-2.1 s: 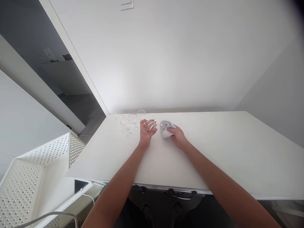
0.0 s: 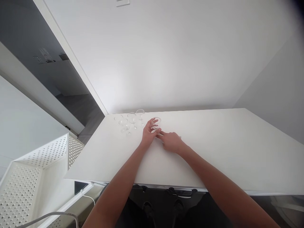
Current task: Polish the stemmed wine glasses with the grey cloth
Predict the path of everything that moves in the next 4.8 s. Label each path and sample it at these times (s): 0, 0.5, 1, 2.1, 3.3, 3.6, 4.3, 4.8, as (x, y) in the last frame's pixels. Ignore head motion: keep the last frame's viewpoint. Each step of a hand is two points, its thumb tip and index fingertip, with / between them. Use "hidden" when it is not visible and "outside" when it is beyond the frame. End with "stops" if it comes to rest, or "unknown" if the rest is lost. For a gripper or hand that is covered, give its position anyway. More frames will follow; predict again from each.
grey cloth: (180, 138) (187, 139) (194, 140) (169, 130) (166, 124) (167, 129) stops
clear stemmed wine glass: (156, 125) (184, 121) (207, 118) stops
clear stemmed wine glass: (141, 117) (141, 117) (141, 117) (157, 123) (163, 126) (164, 130) stops
left hand: (161, 129)/(156, 119) (157, 126)/(154, 120) (155, 125)/(156, 123) (153, 123)/(153, 123) (161, 133)/(158, 128) (163, 135)/(160, 131) stops

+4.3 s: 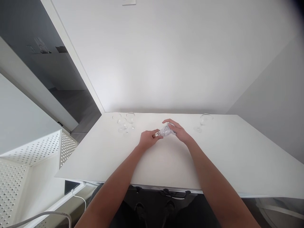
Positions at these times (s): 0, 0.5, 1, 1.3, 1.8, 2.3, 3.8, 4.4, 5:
grey cloth: (167, 130) (165, 129) (165, 128) (167, 130) (164, 129) (164, 127) (169, 121) (163, 125) (165, 121)
clear stemmed wine glass: (164, 132) (162, 131) (163, 130) (164, 131) (162, 130) (162, 128) (165, 123) (162, 129) (161, 124)
left hand: (162, 136)/(160, 132) (162, 135)/(158, 133) (161, 135)/(159, 134) (162, 136)/(159, 136) (161, 135)/(158, 134) (161, 134)/(158, 133) (158, 130)/(159, 134) (159, 131)/(158, 140) (156, 127)/(157, 135)
right hand: (169, 123)/(164, 124) (168, 122)/(164, 120) (168, 123)/(164, 125) (169, 123)/(163, 122) (168, 122)/(163, 121) (169, 121)/(164, 121) (176, 118)/(171, 116) (171, 119)/(164, 119) (172, 118)/(166, 116)

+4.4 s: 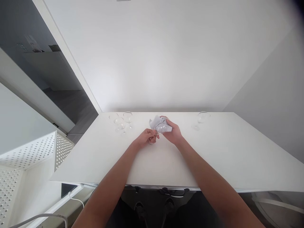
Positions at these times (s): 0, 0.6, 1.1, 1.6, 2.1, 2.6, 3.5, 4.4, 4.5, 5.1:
grey cloth: (161, 124) (163, 120) (163, 120) (162, 120) (161, 121) (162, 117) (158, 126) (153, 134) stops
clear stemmed wine glass: (160, 127) (159, 123) (159, 122) (159, 121) (158, 122) (157, 119) (154, 122) (148, 127) (147, 126) (147, 124)
left hand: (157, 130)/(156, 139) (154, 125)/(156, 134) (153, 124)/(158, 129) (155, 127)/(154, 127) (154, 127)/(152, 126) (154, 127)/(152, 127) (154, 126)/(154, 131) (147, 122)/(148, 119) (148, 122)/(147, 118) (145, 121)/(146, 117)
right hand: (169, 118)/(162, 118) (170, 117)/(164, 115) (167, 117)/(162, 115) (167, 117)/(163, 115) (167, 118)/(164, 116) (162, 122)/(160, 117) (160, 122)/(156, 118) (151, 131)/(148, 128) stops

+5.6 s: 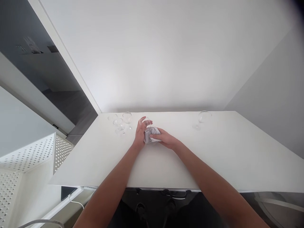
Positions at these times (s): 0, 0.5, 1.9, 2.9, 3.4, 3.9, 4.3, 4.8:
grey cloth: (152, 134) (156, 130) (160, 125) (158, 141) (159, 140) (179, 140) (191, 148) (193, 146)
clear stemmed wine glass: (147, 125) (143, 124) (144, 122) (148, 124) (158, 119) (191, 120) (206, 125) (209, 124)
left hand: (143, 122)/(146, 118) (143, 122)/(141, 117) (147, 124)/(143, 118) (154, 127)/(148, 117) (149, 123)/(146, 116) (149, 123)/(149, 120) (150, 124)/(151, 124) (150, 124)/(151, 125)
right hand: (149, 136)/(147, 133) (155, 127)/(154, 128) (162, 122)/(159, 122) (159, 142)/(148, 136) (161, 139)/(157, 131) (178, 138)/(179, 135) (191, 140)/(195, 138) (194, 140)/(197, 135)

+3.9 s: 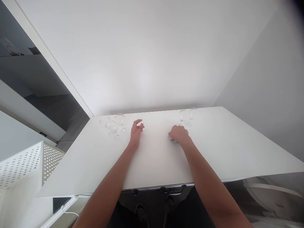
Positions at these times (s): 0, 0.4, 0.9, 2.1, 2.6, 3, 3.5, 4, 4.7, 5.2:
grey cloth: (172, 138) (185, 145) (186, 143) (155, 122) (153, 125) (153, 125) (153, 117) (150, 129) (153, 127) (152, 125)
clear stemmed wine glass: (183, 118) (197, 121) (199, 121) stops
clear stemmed wine glass: (121, 120) (121, 120) (121, 120) (121, 120) (121, 120) (120, 122) (139, 122) (143, 126) stops
left hand: (142, 124)/(143, 121) (144, 125)/(145, 124) (143, 125)/(145, 125) (146, 126)/(146, 124) (132, 126)/(129, 126) (129, 123)/(119, 124) (136, 122)/(137, 120) (147, 128)/(145, 121) stops
right hand: (172, 136)/(172, 134) (184, 137)/(188, 135) (187, 136)/(190, 132) (157, 116)/(153, 116) (157, 123)/(155, 121) (156, 123)/(155, 121) (155, 121)/(154, 117) (150, 125)/(150, 114) (156, 119)/(153, 116) (155, 120)/(152, 117)

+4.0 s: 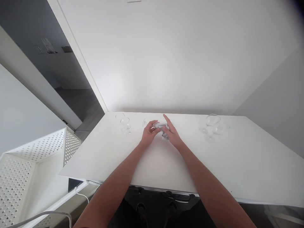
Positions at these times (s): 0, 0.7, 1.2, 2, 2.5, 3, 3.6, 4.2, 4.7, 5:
right hand: (164, 125)/(164, 115) (171, 121)/(167, 117) (169, 122)/(166, 118) stops

